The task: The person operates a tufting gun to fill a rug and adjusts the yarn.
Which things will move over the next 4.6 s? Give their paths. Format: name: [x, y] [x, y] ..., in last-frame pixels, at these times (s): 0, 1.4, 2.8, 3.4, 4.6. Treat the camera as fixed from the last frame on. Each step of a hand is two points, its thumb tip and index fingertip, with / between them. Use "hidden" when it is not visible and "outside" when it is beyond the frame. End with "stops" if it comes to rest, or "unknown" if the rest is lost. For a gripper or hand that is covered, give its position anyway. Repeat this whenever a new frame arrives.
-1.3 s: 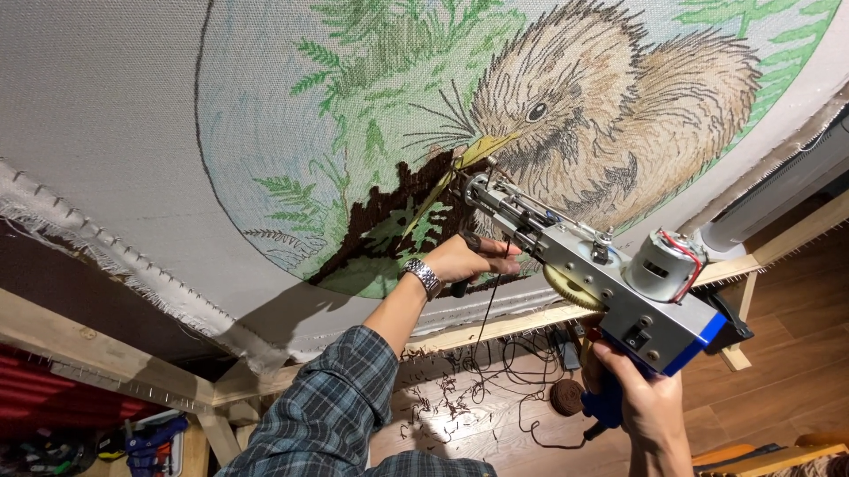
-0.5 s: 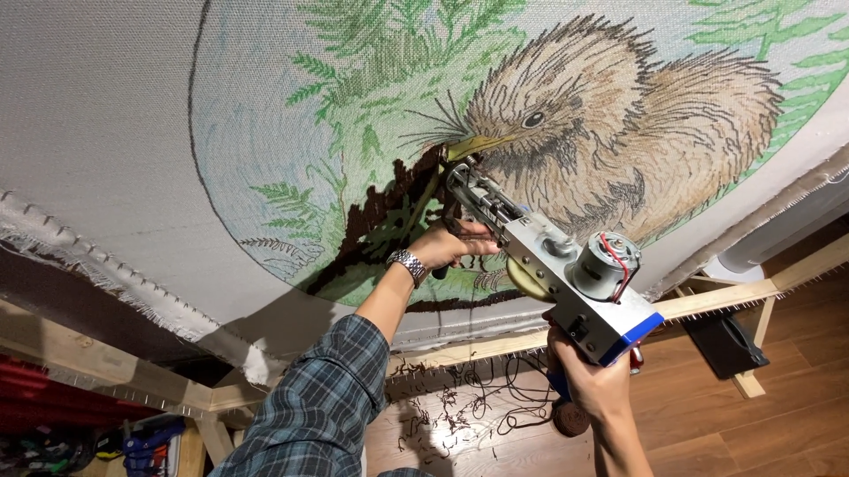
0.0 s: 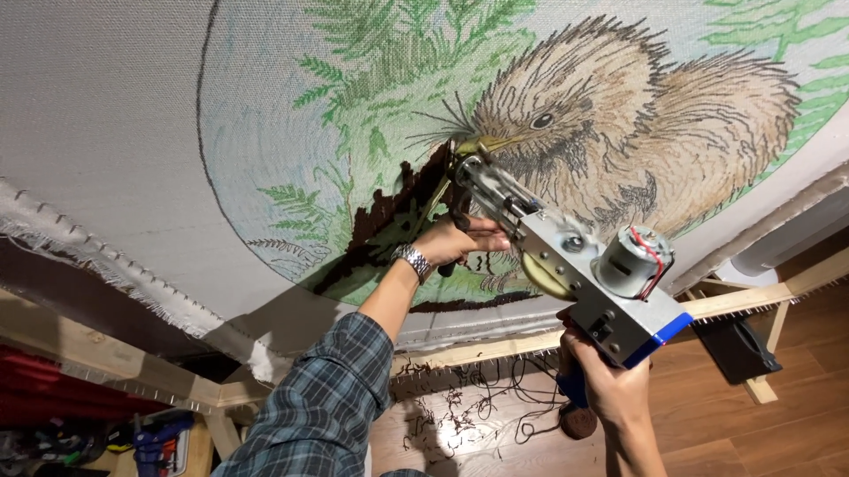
silver and blue tufting gun: [581, 274] [680, 353] [577, 269] [585, 270] [675, 351]
left hand: [506, 244]/[503, 232] [549, 292]/[552, 300] [510, 240]/[506, 230] [513, 234]/[506, 219] [541, 303]/[530, 311]
right hand: [571, 339]/[582, 317] [660, 425]/[673, 440] [565, 333]/[581, 320] [574, 334]/[591, 312] [663, 423]/[655, 421]

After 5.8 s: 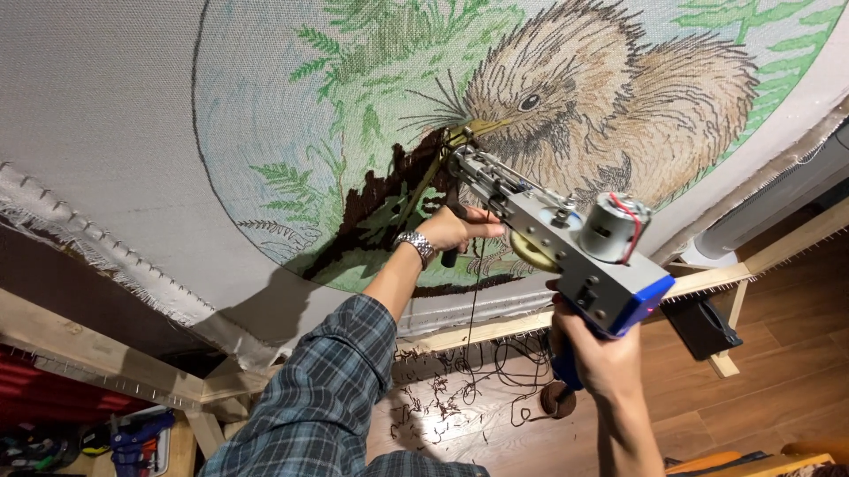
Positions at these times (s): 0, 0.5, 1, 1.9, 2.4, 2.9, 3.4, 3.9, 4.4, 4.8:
silver and blue tufting gun: [566, 250] [578, 256] [615, 293] [596, 286] [595, 300] [598, 305] [572, 274] [542, 252] [560, 248] [568, 245]
left hand: [501, 231]/[500, 230] [504, 228]/[501, 226] [518, 261]/[513, 265] [512, 257]/[511, 255] [509, 266]/[508, 262] [508, 271]/[505, 262] [497, 244]/[493, 246] [470, 222]/[465, 218] [478, 222]/[472, 219] [483, 217]/[478, 207]
right hand: [560, 309]/[569, 297] [569, 314]/[575, 306] [609, 359]/[614, 356] [586, 350]/[598, 339] [586, 364]/[599, 342] [588, 368]/[594, 364] [565, 341]/[590, 314] [543, 326]/[571, 290] [551, 306]/[557, 315] [559, 305]/[548, 298]

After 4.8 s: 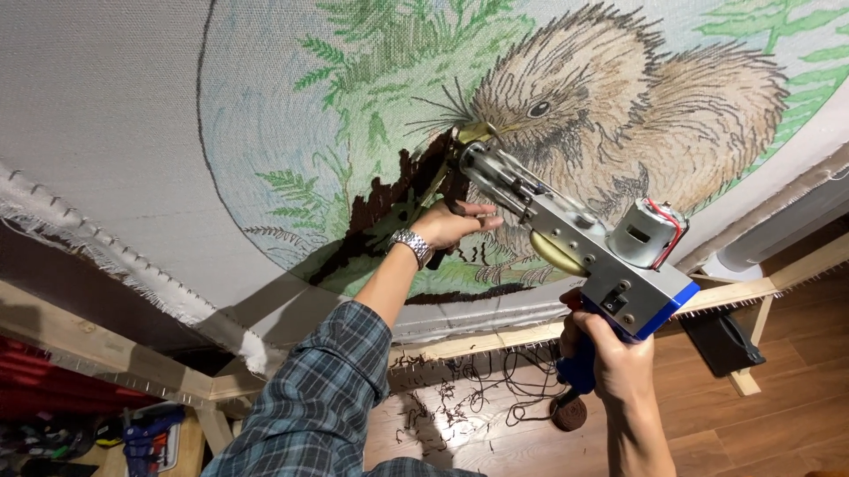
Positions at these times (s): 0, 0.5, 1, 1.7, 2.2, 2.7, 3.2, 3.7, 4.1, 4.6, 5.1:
silver and blue tufting gun: [589, 252] [601, 252] [657, 308] [662, 311] [641, 303] [597, 269] [587, 260] [600, 252] [612, 259] [680, 319] [706, 325]
left hand: [502, 221]/[496, 211] [512, 215]/[505, 210] [550, 252]/[543, 265] [541, 282]/[533, 286] [541, 289]/[532, 283] [527, 245]/[524, 243] [511, 233]/[507, 220] [521, 225]/[515, 210] [525, 223]/[525, 210] [556, 264]/[558, 271] [481, 185]/[473, 177]
right hand: [578, 312]/[567, 305] [588, 315]/[575, 306] [649, 380]/[662, 367] [656, 380]/[655, 369] [635, 376]/[639, 382] [590, 333]/[595, 311] [582, 322]/[581, 322] [591, 312]/[587, 304] [599, 321]/[595, 309] [673, 395]/[674, 372] [693, 397]/[688, 376]

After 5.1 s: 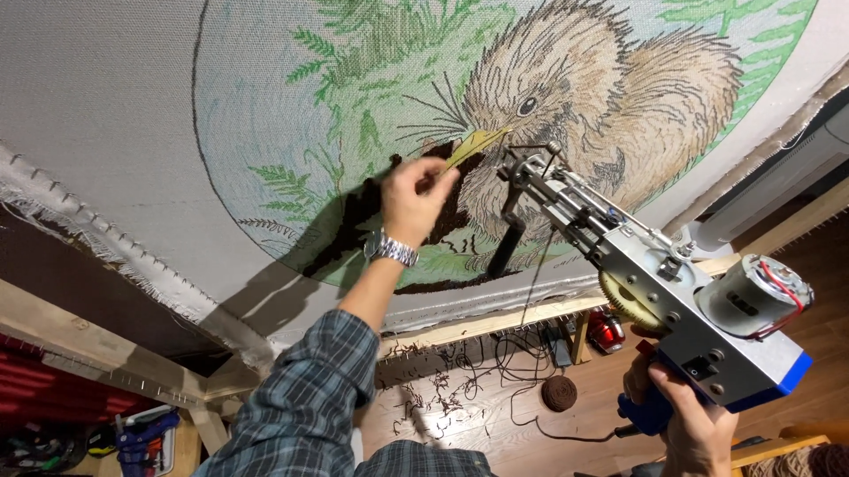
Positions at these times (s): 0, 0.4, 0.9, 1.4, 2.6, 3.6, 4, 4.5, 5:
silver and blue tufting gun: [667, 295] [663, 295] [666, 293] [655, 299] [638, 311] [619, 291] [603, 279] [605, 290] [613, 291]
left hand: [454, 174]/[446, 167] [445, 143]/[442, 141] [450, 184]/[441, 176] [438, 160]/[436, 149] [507, 267]/[509, 237] [507, 263]/[492, 272] [510, 254]/[507, 251] [509, 258]/[501, 245] [495, 261]/[499, 247]
right hand: [657, 363]/[653, 345] [651, 366]/[656, 360] [648, 363]/[659, 361] [642, 371]/[647, 372] [634, 385]/[632, 365] [614, 366]/[616, 353] [598, 350]/[607, 343] [600, 359]/[605, 355] [607, 362]/[595, 333]

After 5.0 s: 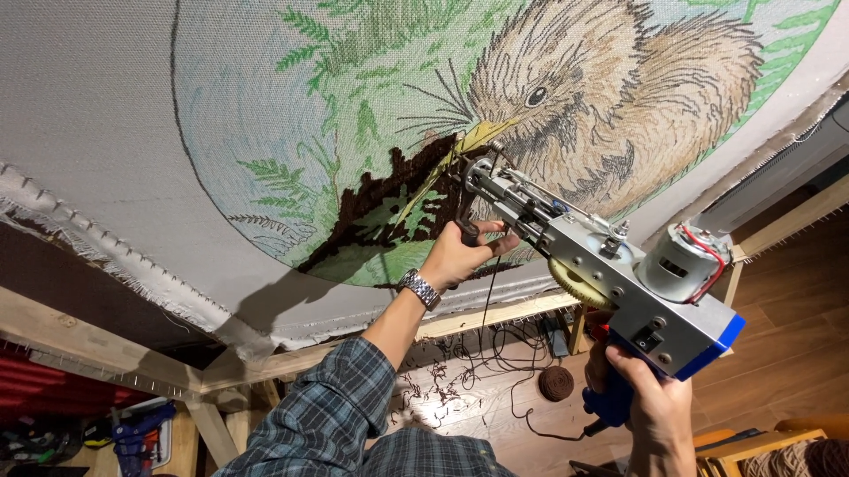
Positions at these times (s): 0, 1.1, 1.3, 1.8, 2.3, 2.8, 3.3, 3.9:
silver and blue tufting gun: [617, 278] [556, 230] [557, 232] [568, 235] [610, 280] [645, 289] [623, 275] [586, 244]
left hand: [496, 248]/[500, 233] [487, 200]/[475, 194] [480, 210]/[475, 209] [490, 207]/[486, 198] [516, 231]/[511, 230] [535, 240]/[527, 245] [526, 243]/[519, 241] [509, 215]/[507, 214]
right hand: [610, 350]/[598, 321] [546, 292]/[551, 284] [546, 298]/[550, 295] [550, 301]/[556, 294] [595, 343]/[606, 332] [628, 360]/[638, 362] [610, 350]/[618, 335] [577, 312]/[581, 302]

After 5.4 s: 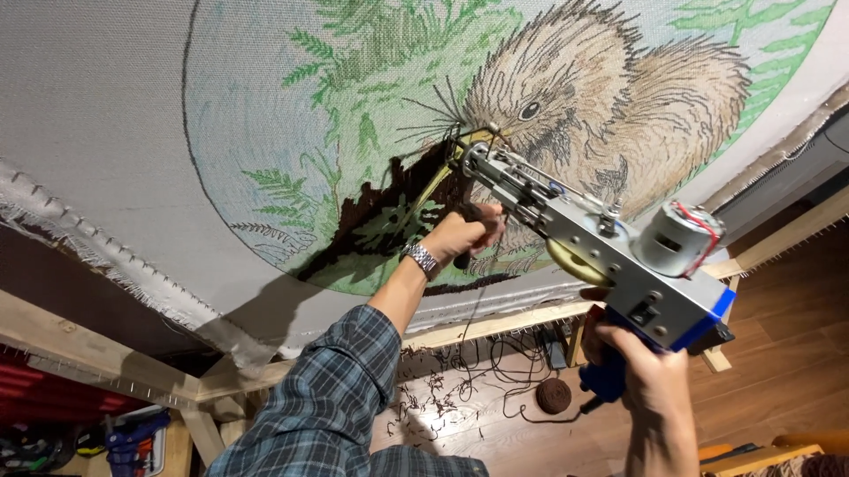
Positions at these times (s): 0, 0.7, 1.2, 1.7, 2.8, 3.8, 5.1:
silver and blue tufting gun: [610, 262] [623, 314] [599, 288] [617, 294] [612, 268] [615, 272] [562, 229]
left hand: [502, 227]/[508, 221] [499, 252]/[495, 259] [478, 255]/[470, 252] [492, 249]/[488, 254] [500, 262]/[497, 256] [518, 234]/[514, 231] [481, 201]/[478, 203]

